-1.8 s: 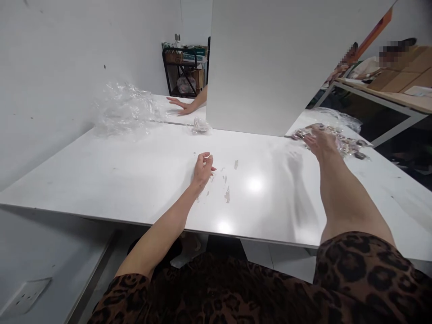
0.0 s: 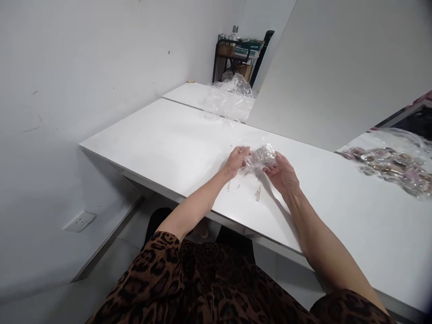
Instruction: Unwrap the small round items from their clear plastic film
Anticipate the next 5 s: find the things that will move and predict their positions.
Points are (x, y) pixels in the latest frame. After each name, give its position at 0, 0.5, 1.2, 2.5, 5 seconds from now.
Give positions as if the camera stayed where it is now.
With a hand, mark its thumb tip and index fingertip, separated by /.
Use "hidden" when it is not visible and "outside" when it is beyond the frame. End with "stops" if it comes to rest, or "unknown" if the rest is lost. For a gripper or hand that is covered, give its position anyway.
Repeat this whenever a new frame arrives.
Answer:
clear plastic film: (261, 158) (265, 165) (262, 176) (273, 205) (240, 172)
left hand: (254, 145)/(246, 150) (241, 141)/(240, 147) unknown
right hand: (274, 155)/(274, 152) (278, 160)/(273, 162) (273, 158)/(276, 158) (264, 160)/(270, 156) (215, 109)/(224, 108)

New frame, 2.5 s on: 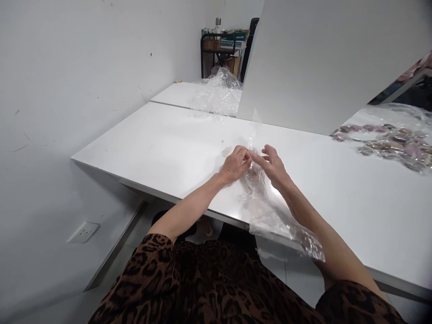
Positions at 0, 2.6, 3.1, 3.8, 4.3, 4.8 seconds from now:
clear plastic film: (265, 198) (209, 171) (208, 151) (181, 141) (178, 140) (177, 141)
pair of small round items, brown and tan: hidden hidden (234, 166) (242, 158) (242, 167) hidden
right hand: (253, 153)/(260, 148) (185, 108)/(195, 105) (227, 98)/(224, 102) (241, 151)/(252, 155) (236, 170)/(245, 160) (314, 137)/(329, 146)

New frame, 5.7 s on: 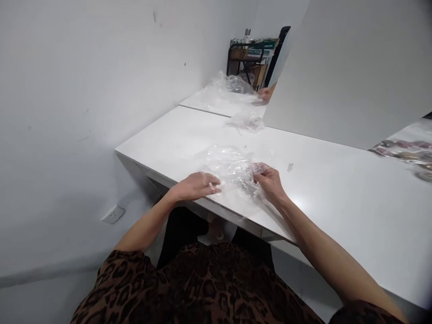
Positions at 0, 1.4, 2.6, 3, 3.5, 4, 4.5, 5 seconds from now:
clear plastic film: (246, 121) (264, 131) (262, 162) (256, 155) (264, 162) (270, 161) (259, 126) (268, 89)
pair of small round items, pink and tan: hidden (258, 132) (254, 163) (263, 160) (251, 162) (254, 161) (258, 159) (259, 160)
left hand: (223, 186)/(223, 182) (250, 134)/(245, 137) (254, 129)/(250, 135) (272, 91)/(270, 102) (261, 150)/(268, 143) (268, 139)/(262, 140) (256, 87)/(253, 95) (275, 33)/(271, 51)
right hand: (249, 172)/(251, 172) (249, 166)/(247, 162) (283, 146)/(285, 157) (285, 145)/(285, 152) (274, 154)/(277, 153) unknown

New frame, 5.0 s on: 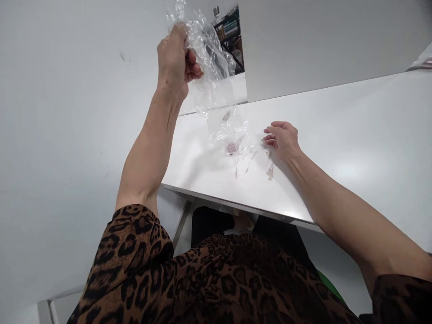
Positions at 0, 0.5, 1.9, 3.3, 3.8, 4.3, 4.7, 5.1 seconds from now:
clear plastic film: (213, 76) (208, 71) (169, 138) (173, 132) (176, 139) (200, 153) (229, 165) (259, 149)
left hand: (185, 28)/(187, 46) (175, 20)/(179, 45) (161, 143)/(171, 141) (163, 145)/(171, 144) (181, 143)/(178, 138) (181, 154)/(177, 160) (192, 158)/(189, 158) (192, 150)/(194, 143)
right hand: (267, 130)/(272, 125) (266, 132)/(270, 127) (237, 143)/(245, 137) outside (270, 148)/(278, 139) (216, 160)/(224, 157) (236, 136)/(248, 139) (268, 104)/(282, 107)

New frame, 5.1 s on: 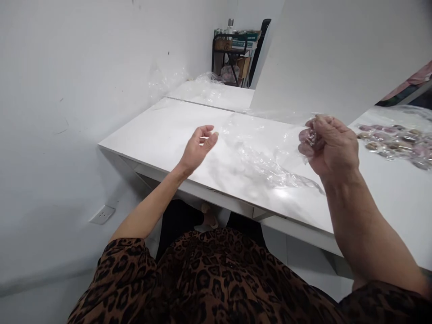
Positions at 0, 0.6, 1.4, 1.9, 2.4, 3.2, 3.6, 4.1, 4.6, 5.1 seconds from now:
clear plastic film: (270, 153) (270, 151) (235, 173) (212, 139) (212, 87) stops
clear plastic film: hidden hidden (240, 112) (240, 112) (240, 112) (259, 142) (260, 144) (271, 143) (259, 161) (256, 154)
pair of small round items, brown and grey: hidden hidden hidden hidden hidden hidden (265, 136) (276, 138) (266, 138) hidden
left hand: (219, 135)/(215, 129) (234, 152)/(235, 148) (233, 151)/(235, 149) (204, 116)/(196, 126) (225, 105)/(216, 100) (255, 140)/(251, 129) (261, 132)/(247, 127) (268, 146)/(260, 145) (269, 143)/(261, 136) (256, 140)/(253, 132)
right hand: (310, 118)/(316, 124) (346, 112)/(344, 123) (259, 143)/(261, 150) (265, 143)/(267, 143) (256, 151)/(255, 155) (262, 148)/(269, 138) (272, 141)/(271, 145) (280, 138)/(279, 145) (274, 139)/(275, 148) (265, 149)/(269, 144)

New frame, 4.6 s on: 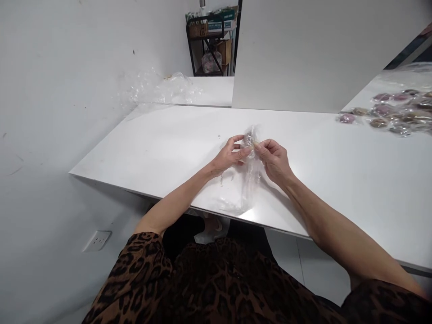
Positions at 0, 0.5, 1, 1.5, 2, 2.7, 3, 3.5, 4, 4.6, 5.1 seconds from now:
clear plastic film: (247, 167) (243, 158) (264, 140) (247, 138) (230, 157) (237, 167) (237, 167) (228, 170) (246, 138) (256, 101) (265, 65)
pair of small round items, brown and grey: (249, 140) hidden hidden hidden hidden (244, 144) (244, 149) hidden hidden (244, 163) (244, 163)
left hand: (252, 147)/(245, 137) (237, 144)/(235, 133) (237, 151)/(243, 148) (242, 163)/(248, 150) (224, 132)/(224, 133) (243, 141)/(231, 140) (248, 152)/(239, 154) (228, 126)/(228, 134) (227, 76)/(240, 84) unknown
right hand: (257, 143)/(262, 150) (250, 155)/(254, 146) (338, 122)/(311, 117) (262, 140)/(262, 140) (254, 183)/(246, 179) (244, 154)/(250, 155) (241, 155)/(251, 157) (261, 136)/(257, 143) unknown

